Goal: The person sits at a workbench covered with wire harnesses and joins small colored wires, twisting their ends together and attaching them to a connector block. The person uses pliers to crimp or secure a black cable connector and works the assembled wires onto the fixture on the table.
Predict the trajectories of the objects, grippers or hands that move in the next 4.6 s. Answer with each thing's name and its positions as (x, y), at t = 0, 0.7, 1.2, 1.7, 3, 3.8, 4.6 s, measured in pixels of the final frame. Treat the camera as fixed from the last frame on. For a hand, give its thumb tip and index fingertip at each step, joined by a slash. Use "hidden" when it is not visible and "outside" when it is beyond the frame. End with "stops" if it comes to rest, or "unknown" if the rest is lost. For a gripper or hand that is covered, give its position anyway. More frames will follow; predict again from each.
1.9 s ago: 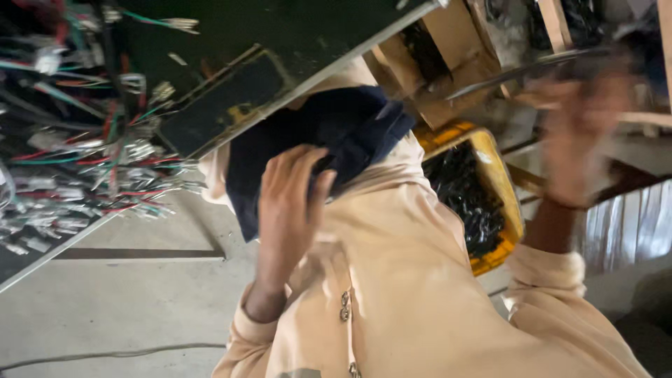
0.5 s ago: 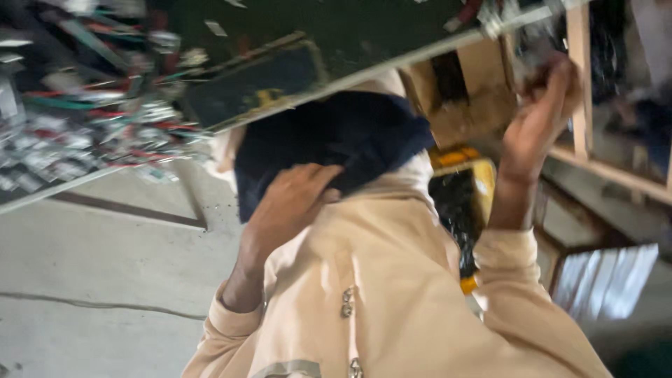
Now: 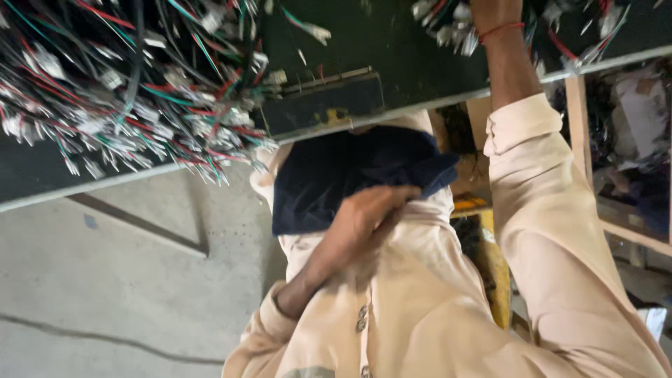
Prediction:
black cable harness with colored wires: hidden (391, 161) (378, 163) (367, 169) (356, 166) (360, 168) (369, 165)
left hand: (403, 211)/(414, 191) (356, 146)/(359, 119) (378, 172)/(389, 176) (369, 173)/(366, 173) (353, 168)/(360, 155) (356, 164)/(348, 165) (368, 173)/(354, 155)

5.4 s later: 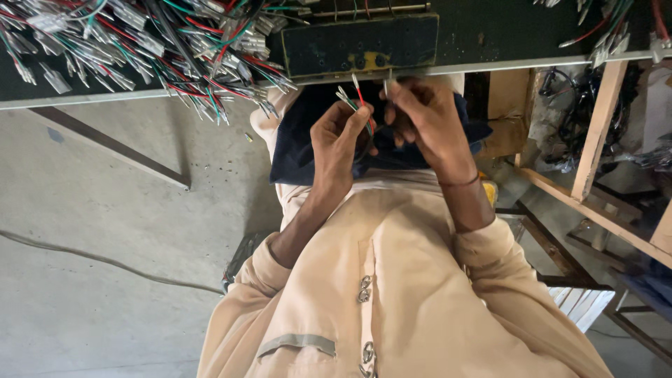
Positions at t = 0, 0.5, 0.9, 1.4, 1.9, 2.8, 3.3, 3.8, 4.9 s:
black cable harness with colored wires: (369, 124) (372, 121) (372, 118) (372, 113) (364, 118) (364, 117) (353, 115) stops
left hand: (363, 108)/(370, 114) (369, 100)/(373, 114) (370, 95)/(378, 105) (371, 90)/(375, 94) (356, 91)/(351, 111) (354, 91)/(351, 114) (334, 88)/(336, 106) (344, 83)/(345, 102) (339, 75)/(344, 96)
right hand: (395, 85)/(385, 99) (392, 75)/(384, 86) (391, 74)/(385, 89) (380, 89)/(371, 99) (370, 86)/(365, 89) (370, 88)/(364, 90) (360, 96)/(361, 104) (360, 89)/(355, 90) (386, 86)/(365, 96)

